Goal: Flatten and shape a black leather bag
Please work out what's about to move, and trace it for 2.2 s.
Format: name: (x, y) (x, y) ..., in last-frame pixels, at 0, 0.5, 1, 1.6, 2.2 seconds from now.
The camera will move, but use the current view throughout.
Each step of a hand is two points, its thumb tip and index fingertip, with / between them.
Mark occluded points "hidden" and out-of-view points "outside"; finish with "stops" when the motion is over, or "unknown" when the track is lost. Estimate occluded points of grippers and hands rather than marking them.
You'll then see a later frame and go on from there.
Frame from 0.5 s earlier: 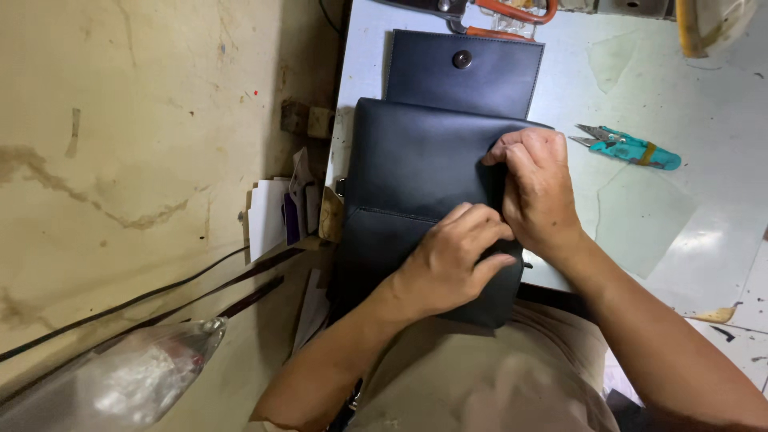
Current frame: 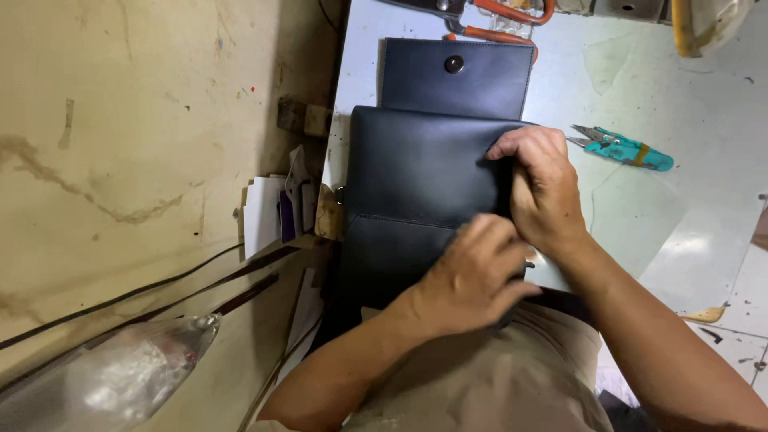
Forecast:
left hand: (532, 290)/(528, 260) (454, 253)/(437, 226) (437, 243)/(423, 222) (477, 254)/(475, 235) (485, 258)/(483, 235)

